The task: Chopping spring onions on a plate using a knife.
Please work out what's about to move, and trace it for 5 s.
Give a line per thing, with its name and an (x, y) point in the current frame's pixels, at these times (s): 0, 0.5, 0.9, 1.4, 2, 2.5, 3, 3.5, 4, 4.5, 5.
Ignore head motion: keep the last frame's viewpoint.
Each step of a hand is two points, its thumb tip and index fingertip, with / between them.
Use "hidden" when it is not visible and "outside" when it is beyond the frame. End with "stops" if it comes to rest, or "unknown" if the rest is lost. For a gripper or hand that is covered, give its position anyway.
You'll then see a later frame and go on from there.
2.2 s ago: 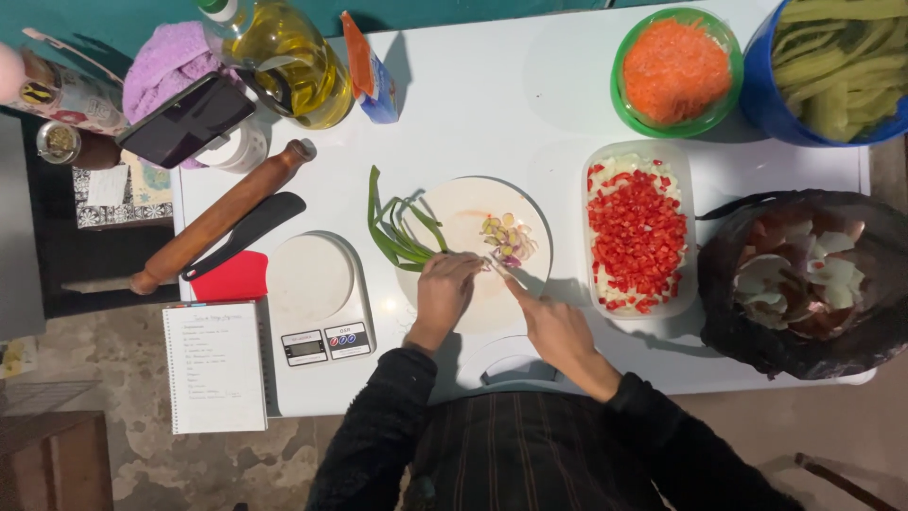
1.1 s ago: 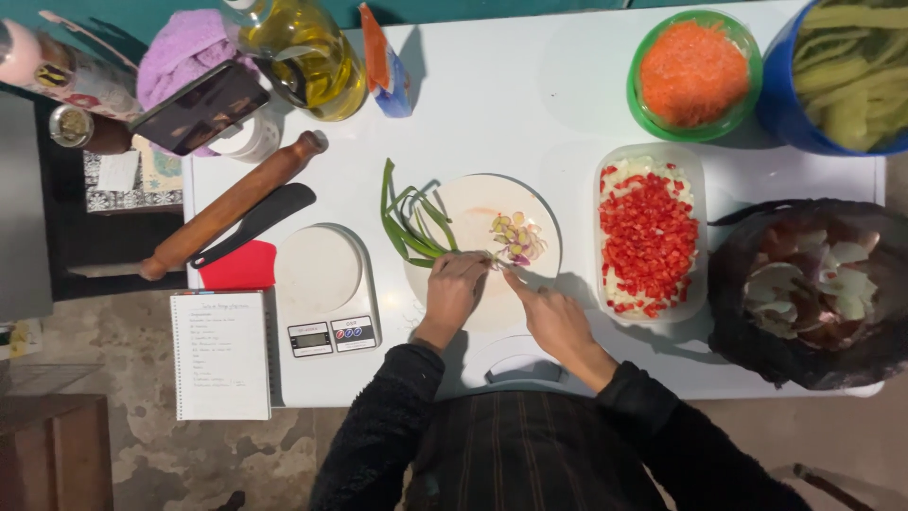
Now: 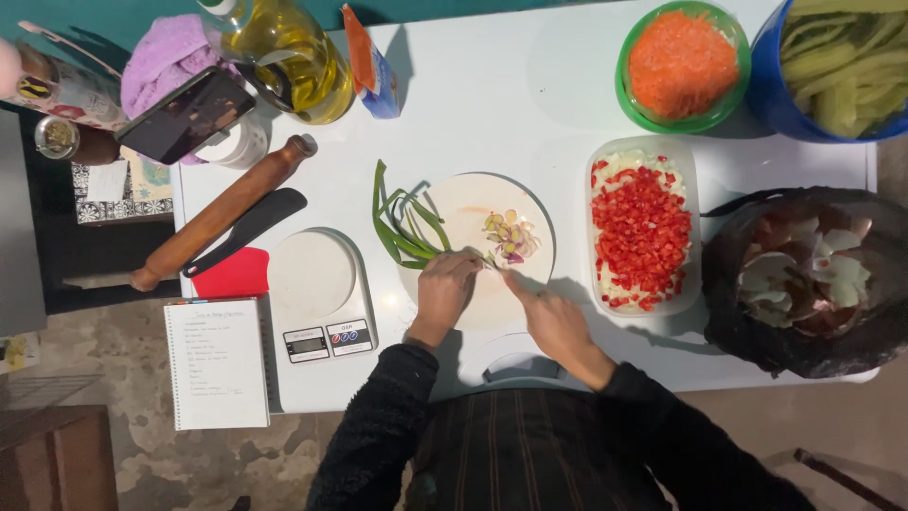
small knife with blue handle: (499, 270) (488, 261) (492, 268) (500, 272) (501, 271) (481, 265) (483, 265) (486, 269) (497, 279) (512, 250) (536, 262)
bunch of spring onions: (410, 240) (409, 242) (410, 244) (408, 248) (409, 249) (407, 249) (407, 249) (407, 251) (405, 253) (405, 261) (413, 256)
right hand: (533, 305)/(509, 270) (524, 302)/(499, 266) (525, 304)/(500, 270) (532, 307)/(508, 271) (534, 305)/(508, 271) (513, 298)/(490, 263) (515, 300)/(490, 265) (519, 303)/(496, 269) (533, 309)/(505, 274) (530, 274)/(513, 245) (545, 295)/(545, 259)

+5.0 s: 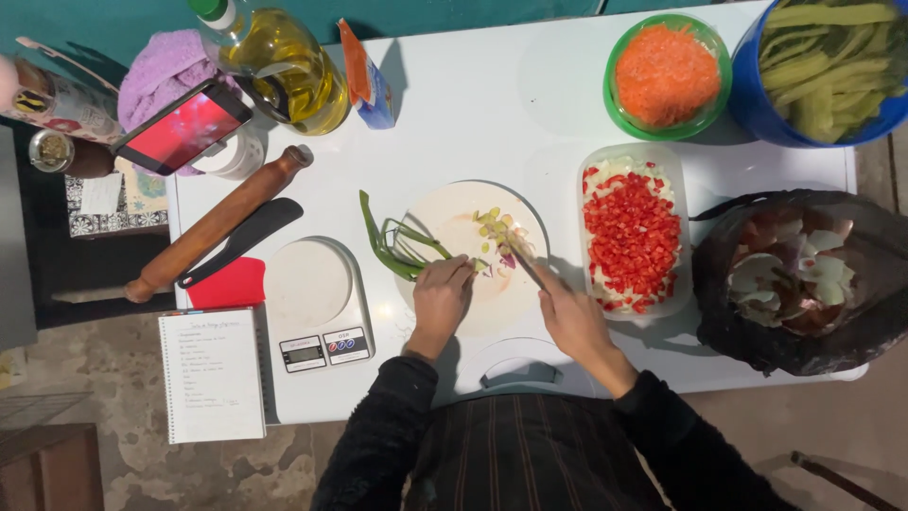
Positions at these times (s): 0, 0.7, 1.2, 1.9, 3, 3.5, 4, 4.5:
small knife with blue handle: (528, 264) (506, 236) (731, 276) (656, 236) (485, 276) (478, 276) (494, 287) (473, 271)
bunch of spring onions: (406, 260) (403, 263) (403, 259) (396, 266) (394, 272) stops
left hand: (473, 273)/(469, 266) (472, 277)/(469, 266) (467, 276)/(462, 268) (462, 271)/(461, 268) (463, 279)/(464, 271) stops
right hand: (538, 296)/(536, 260) (498, 258)/(505, 255) (695, 273)/(694, 270) (663, 276)/(668, 243) (502, 299)/(485, 274) (501, 309)/(483, 278) (519, 320)/(499, 290) (494, 302)/(477, 276)

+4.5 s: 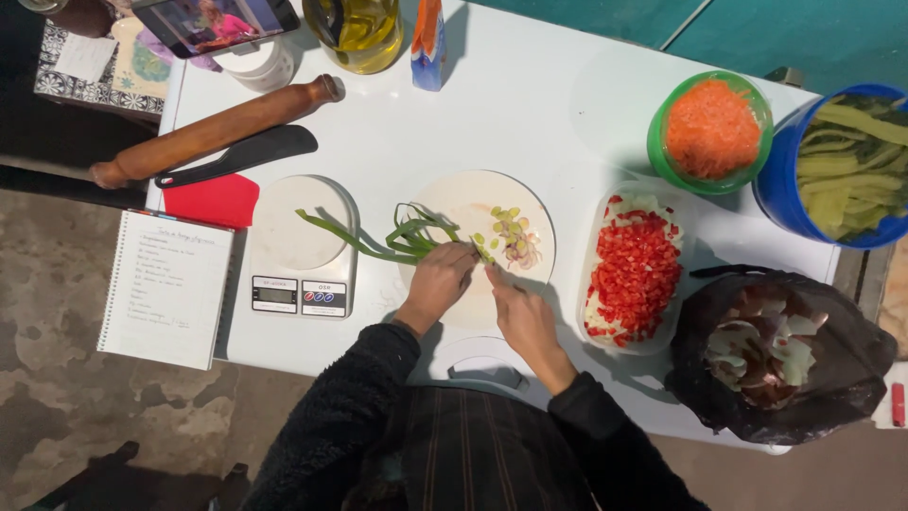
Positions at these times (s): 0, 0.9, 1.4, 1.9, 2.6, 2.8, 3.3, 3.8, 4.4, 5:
small knife with blue handle: (487, 261) (500, 280) (484, 265) (482, 263) (480, 259) (493, 275) (509, 265) (500, 273) (498, 269) (495, 268)
bunch of spring onions: (407, 246) (406, 246) (406, 247) (406, 246) (406, 244) (405, 245) (426, 240) stops
right hand: (499, 297)/(489, 267) (513, 319)/(504, 288) (497, 299)/(489, 270) (495, 297)/(487, 268) (495, 293)/(485, 263) (509, 308)/(500, 277) (522, 299)/(511, 270) (514, 305)/(506, 276) (508, 303)/(500, 272) (504, 302)/(496, 271)

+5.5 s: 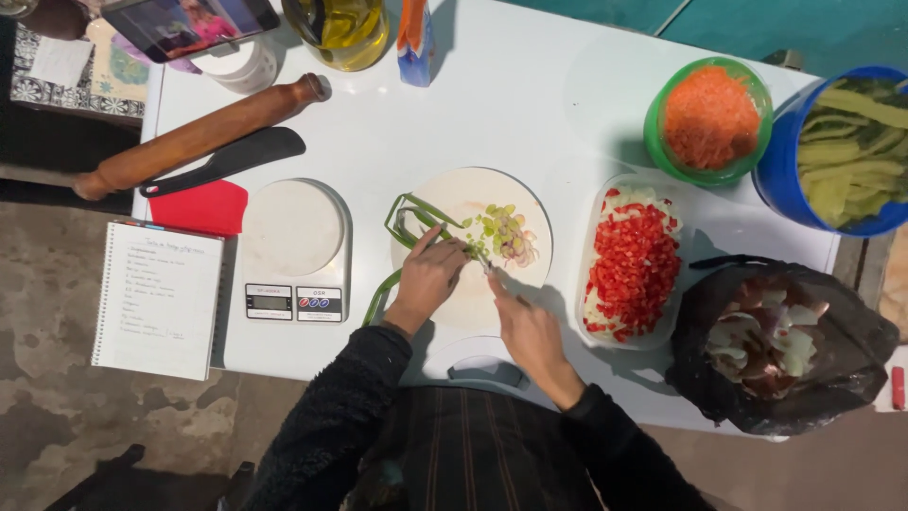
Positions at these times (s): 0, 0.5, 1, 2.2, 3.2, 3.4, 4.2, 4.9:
small knife with blue handle: (488, 270) (491, 277) (473, 253) (477, 264) (464, 252) (485, 280) (483, 276) (467, 261)
right hand: (499, 305)/(494, 274) (506, 314)/(496, 281) (484, 287)/(476, 257) (490, 301)/(482, 271) (475, 284)/(468, 254) (503, 318)/(489, 285) (501, 313)/(489, 278) (480, 296)/(472, 268)

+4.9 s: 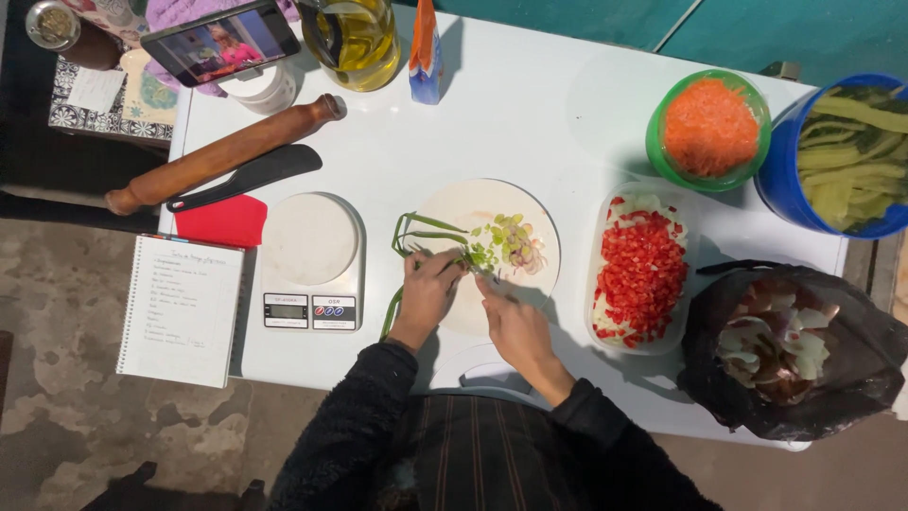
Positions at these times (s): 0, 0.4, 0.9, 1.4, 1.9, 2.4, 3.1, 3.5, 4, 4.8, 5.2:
small knife with blue handle: (474, 271) (469, 263) (475, 272) (475, 276) (483, 283) (480, 284) (486, 290) (461, 266) (501, 255) (500, 282) (519, 266)
left hand: (463, 273)/(464, 268) (459, 272)/(463, 268) (458, 271)/(462, 270) (459, 272)/(459, 271) (458, 273)/(457, 273) (460, 272)/(455, 271) (456, 273)/(456, 272) (452, 274)/(455, 273) (453, 277)/(457, 272) (467, 278)/(474, 264) (454, 272)/(452, 255)
right hand: (487, 305)/(479, 278) (483, 295)/(476, 267) (490, 306)/(480, 275) (493, 310)/(483, 279) (502, 317)/(493, 288) (505, 319)/(489, 286) (505, 320)/(491, 290) (487, 303)/(472, 272) (513, 289)/(505, 261) (519, 307)/(508, 290) (521, 288)/(527, 257)

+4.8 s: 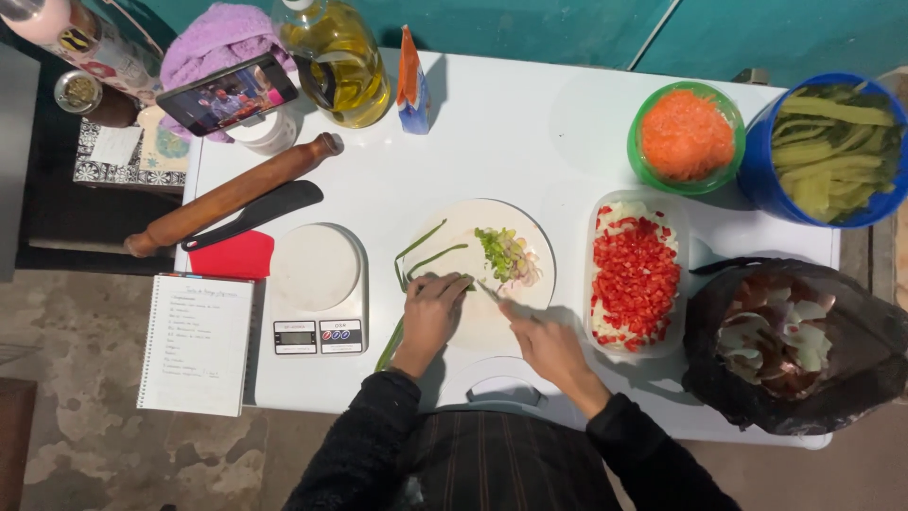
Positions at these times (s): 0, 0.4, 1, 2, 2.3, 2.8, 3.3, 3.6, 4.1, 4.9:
small knife with blue handle: (495, 297) (512, 280) (458, 274) (455, 275) (454, 273) (455, 278) (458, 273) (464, 275) (473, 255) (473, 315)
bunch of spring onions: (413, 285) (421, 274) (424, 274) (415, 285) (410, 282) (412, 260) (424, 266) (446, 277) (451, 280) (445, 289)
left hand: (463, 295)/(468, 280) (451, 290)/(447, 274) (441, 297)/(434, 272) (385, 297)/(388, 264) (402, 328)/(393, 321) (421, 257)/(379, 231) (421, 253)/(392, 221) (433, 284)/(432, 254) (475, 321)/(439, 260) (441, 306)/(449, 274)
right hand: (515, 320)/(503, 304) (515, 301)/(519, 270) (459, 292)/(462, 280) (461, 288)/(464, 280) (459, 287)/(459, 278) (459, 288)/(464, 279) (458, 288)/(463, 280) (459, 289)/(462, 268) (462, 287)/(470, 264) (465, 337)/(467, 327)

